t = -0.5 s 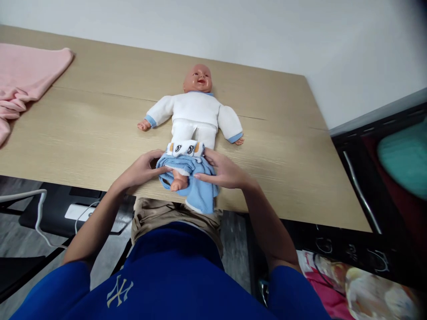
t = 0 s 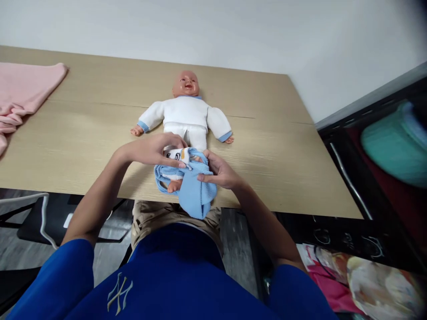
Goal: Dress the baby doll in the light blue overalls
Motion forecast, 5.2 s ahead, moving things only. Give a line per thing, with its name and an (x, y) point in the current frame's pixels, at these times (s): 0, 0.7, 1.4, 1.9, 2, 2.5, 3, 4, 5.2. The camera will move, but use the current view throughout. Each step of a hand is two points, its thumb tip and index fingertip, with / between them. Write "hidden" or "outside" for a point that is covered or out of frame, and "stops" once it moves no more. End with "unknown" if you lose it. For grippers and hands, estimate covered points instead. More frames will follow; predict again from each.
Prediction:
light blue overalls: (189, 180) (197, 175) (200, 174) (203, 168) (204, 166) (203, 169) (201, 181) (200, 179) (201, 170)
left hand: (186, 168)/(184, 155) (186, 177)/(190, 172) (186, 176)/(193, 171) (200, 164)/(194, 166) (204, 161)/(197, 166) (206, 178)/(195, 176) (195, 176)/(202, 166) (196, 176)/(203, 158) (203, 167)/(200, 163)
right hand: (195, 177)/(200, 166) (206, 187)/(212, 184) (215, 186)/(212, 188) (221, 163)/(203, 165) (222, 181)/(203, 166) (213, 171)/(209, 168) (207, 185)/(210, 186) (214, 179)/(211, 175) (216, 173)/(216, 165)

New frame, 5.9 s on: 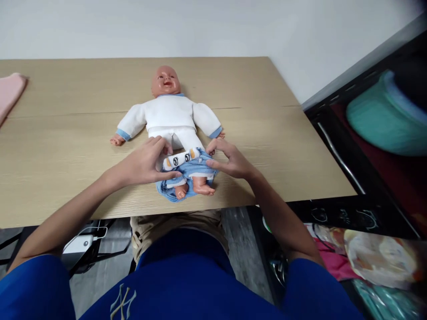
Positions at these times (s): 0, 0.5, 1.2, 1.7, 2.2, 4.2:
light blue overalls: (189, 172) (181, 164) (174, 154) (172, 152) (174, 150) (171, 146)
left hand: (183, 175)/(170, 157) (159, 164)/(155, 158) (156, 139)/(151, 141) (155, 134)/(149, 136) (153, 130)/(149, 134) (144, 126)/(144, 131)
right hand: (204, 162)/(207, 158) (193, 146)/(198, 143) (185, 133)/(188, 133) (188, 131)/(194, 137) (189, 131)/(195, 135) unknown

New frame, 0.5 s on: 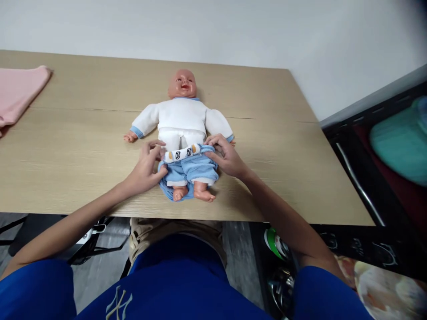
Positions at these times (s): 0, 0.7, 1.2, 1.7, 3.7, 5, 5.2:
baby doll: (181, 124) (181, 124) (181, 124) (181, 124) (181, 132) (175, 133) (175, 133)
light blue overalls: (189, 169) (184, 158) (182, 155) (184, 154) (181, 150) stops
left hand: (168, 167)/(165, 160) (168, 142)/(162, 143) (167, 137)/(160, 137) (166, 132)/(161, 136) (157, 128)/(156, 131) (149, 119)/(148, 124) (150, 121)/(149, 125)
right hand: (205, 153)/(209, 150) (198, 138)/(200, 139) (200, 137)/(205, 143) (202, 137)/(206, 141) unknown

